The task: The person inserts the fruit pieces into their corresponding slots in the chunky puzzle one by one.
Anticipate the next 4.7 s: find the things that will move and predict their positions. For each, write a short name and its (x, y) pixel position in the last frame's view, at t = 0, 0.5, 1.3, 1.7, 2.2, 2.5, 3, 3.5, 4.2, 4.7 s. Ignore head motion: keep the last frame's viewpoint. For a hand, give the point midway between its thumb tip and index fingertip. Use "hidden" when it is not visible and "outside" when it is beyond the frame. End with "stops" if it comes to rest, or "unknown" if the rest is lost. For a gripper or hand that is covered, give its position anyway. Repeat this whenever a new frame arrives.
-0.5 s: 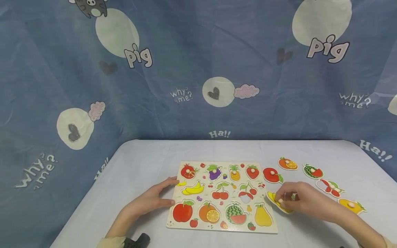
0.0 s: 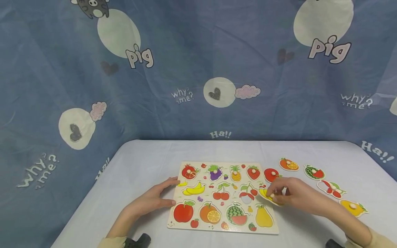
yellow banana puzzle piece: (272, 198) (265, 192) (252, 187) (246, 183) (238, 180) (233, 180) (225, 181) (219, 182) (209, 185) (203, 186)
right hand: (263, 196) (258, 192) (246, 186) (239, 183) (231, 180) (227, 180) (219, 181) (212, 181) (203, 184) (197, 186)

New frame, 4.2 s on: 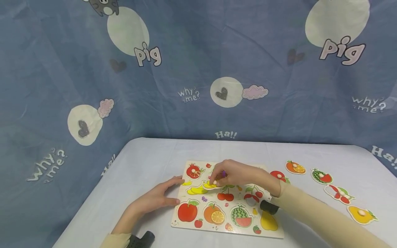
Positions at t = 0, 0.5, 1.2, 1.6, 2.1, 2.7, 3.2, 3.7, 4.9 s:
yellow banana puzzle piece: (213, 185) (207, 186) (201, 188) (198, 189) stops
right hand: (207, 184) (202, 185) (196, 186) (193, 189) (191, 190) (191, 190) (197, 181) (200, 174) (230, 173)

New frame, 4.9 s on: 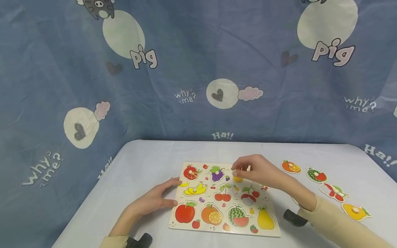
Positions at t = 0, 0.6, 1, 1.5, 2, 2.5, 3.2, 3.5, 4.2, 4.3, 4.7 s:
right hand: (227, 173) (241, 177) (252, 179) (266, 183) (277, 189) (288, 195) (297, 202) stops

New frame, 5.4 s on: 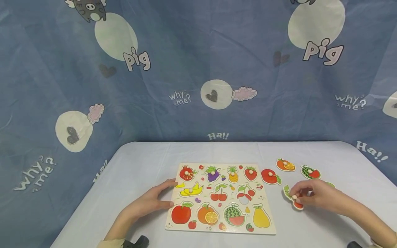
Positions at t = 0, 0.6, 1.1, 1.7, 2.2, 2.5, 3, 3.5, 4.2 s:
red cherry puzzle piece: (295, 198) (288, 197) (283, 196) (274, 195) (267, 194) (263, 193) (255, 190) (247, 188) (238, 187)
right hand: (286, 198) (281, 198) (275, 197) (267, 197) (261, 195) (255, 192) (249, 190) (240, 189) (231, 188)

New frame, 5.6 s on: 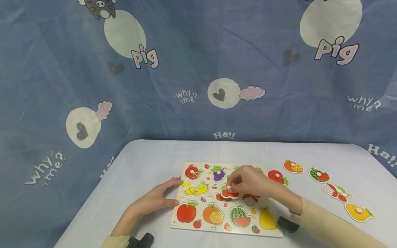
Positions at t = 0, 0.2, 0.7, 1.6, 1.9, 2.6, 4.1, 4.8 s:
right hand: (223, 189) (222, 189) (219, 190) (216, 192) (217, 192) (225, 187) (265, 182) (283, 186)

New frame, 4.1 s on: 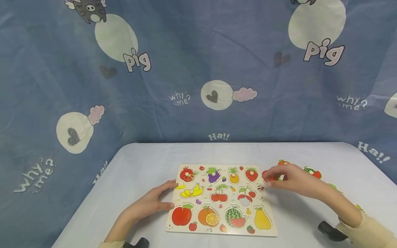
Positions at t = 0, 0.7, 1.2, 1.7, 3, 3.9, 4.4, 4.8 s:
right hand: (259, 182) (276, 185) (289, 189) (303, 188) (321, 187) (319, 189) (319, 189) (317, 186)

